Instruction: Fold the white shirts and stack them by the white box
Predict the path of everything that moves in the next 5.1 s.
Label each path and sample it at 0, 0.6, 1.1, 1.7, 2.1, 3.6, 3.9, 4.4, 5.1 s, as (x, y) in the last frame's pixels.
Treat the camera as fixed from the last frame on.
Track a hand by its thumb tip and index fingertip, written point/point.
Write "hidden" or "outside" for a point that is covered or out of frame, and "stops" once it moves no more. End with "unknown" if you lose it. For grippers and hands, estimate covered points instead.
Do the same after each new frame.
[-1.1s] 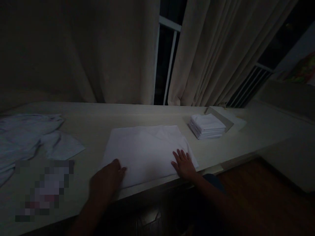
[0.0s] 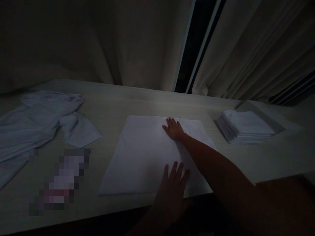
right hand: (163, 125)/(167, 119) (146, 140)/(150, 128) (163, 168)/(162, 148) (187, 148)/(190, 137) (187, 128)/(193, 123) (197, 143)/(196, 133) (196, 128)/(198, 123) (193, 174)/(191, 157) (214, 168)/(214, 154)

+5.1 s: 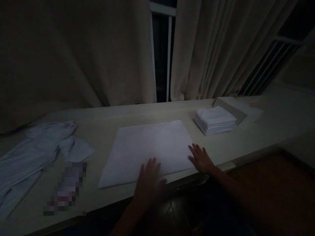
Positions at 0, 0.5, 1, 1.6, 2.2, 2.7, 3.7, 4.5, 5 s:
partly folded white shirt: (150, 149) (150, 149) (150, 149) (154, 156) (154, 161) stops
left hand: (161, 179)/(159, 164) (123, 191)/(115, 174) (123, 196)/(115, 178) (106, 208)/(111, 189) (100, 215)/(110, 192) (100, 214)/(110, 191) (100, 215)/(110, 191) (102, 212)/(107, 191) (98, 215)/(107, 195)
right hand: (190, 157)/(189, 146) (190, 167)/(189, 153) (199, 176)/(197, 161) (205, 175)/(198, 163) (207, 174)/(200, 163) (208, 173)/(200, 164) (208, 174)/(199, 165) (209, 176)/(200, 166) (212, 179)/(201, 167)

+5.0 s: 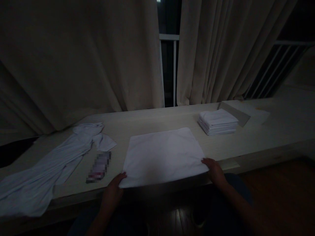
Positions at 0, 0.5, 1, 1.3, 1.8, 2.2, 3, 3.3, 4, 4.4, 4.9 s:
partly folded white shirt: (162, 156) (162, 156) (162, 156) (162, 156) (164, 156) (160, 150) (165, 157) (164, 157) (164, 149) stops
left hand: (120, 188)/(126, 175) (119, 189)/(125, 175) (119, 189)/(125, 178) (119, 187)/(125, 178) (115, 175)/(118, 168) (110, 130)/(106, 131) (138, 152)/(132, 151) (138, 148)/(134, 146) (162, 155)/(163, 146) (163, 157)/(162, 156) (162, 153)/(162, 154)
right hand: (212, 172)/(202, 161) (212, 171)/(202, 161) (212, 172)/(202, 162) (212, 172)/(203, 163) (217, 158)/(212, 154) (216, 118)/(217, 116) (197, 142)/(200, 139) (195, 140)/(197, 137) (167, 147)/(167, 139) (174, 153)/(176, 152) (175, 153)/(177, 152)

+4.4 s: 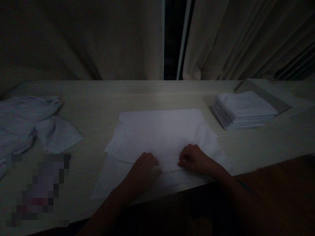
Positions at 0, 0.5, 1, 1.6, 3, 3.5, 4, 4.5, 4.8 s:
left hand: (160, 170)/(159, 168) (159, 162)/(158, 161) (158, 156)/(157, 155) (166, 188)/(163, 191) (169, 187)/(174, 181) (172, 181)/(177, 177) (178, 188)/(179, 171) (181, 189)/(181, 169) (184, 198)/(184, 177)
right hand: (179, 163)/(182, 161) (180, 161)/(183, 160) (177, 184)/(179, 175) (182, 179)/(181, 180) (233, 174)/(231, 160) (237, 168)/(228, 157) (227, 154)/(224, 143) (229, 172)/(229, 166) (223, 164)/(220, 163)

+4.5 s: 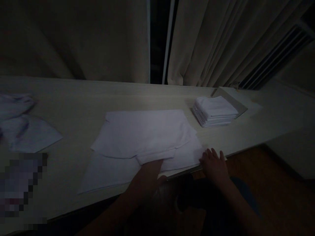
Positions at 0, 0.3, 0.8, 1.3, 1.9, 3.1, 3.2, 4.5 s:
partly folded white shirt: (144, 144) (146, 148) (147, 150) stops
left hand: (164, 177)/(164, 160) (167, 183)/(167, 166) (99, 151)/(89, 148) (102, 153)/(93, 150) (104, 150)/(98, 148) (107, 150)/(102, 147) (107, 152)/(105, 147) (102, 147)/(100, 146)
right hand: (204, 159)/(204, 155) (199, 153)/(197, 153) (153, 142)/(153, 143) stops

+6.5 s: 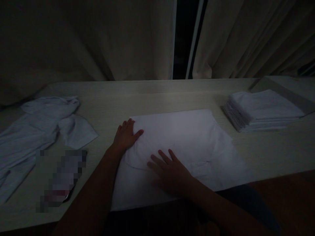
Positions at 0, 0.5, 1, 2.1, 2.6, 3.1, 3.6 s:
left hand: (142, 131)/(134, 122) (141, 127)/(134, 119) (142, 127)/(133, 118) (129, 155)/(123, 163) (126, 157)/(119, 155) (124, 151)/(117, 155) (118, 151)/(115, 148)
right hand: (153, 185)/(148, 165) (153, 185)/(149, 165) (153, 185)/(149, 165) (153, 185)/(149, 165) (153, 183)/(150, 164) (169, 156)/(170, 147) (172, 152)/(174, 143)

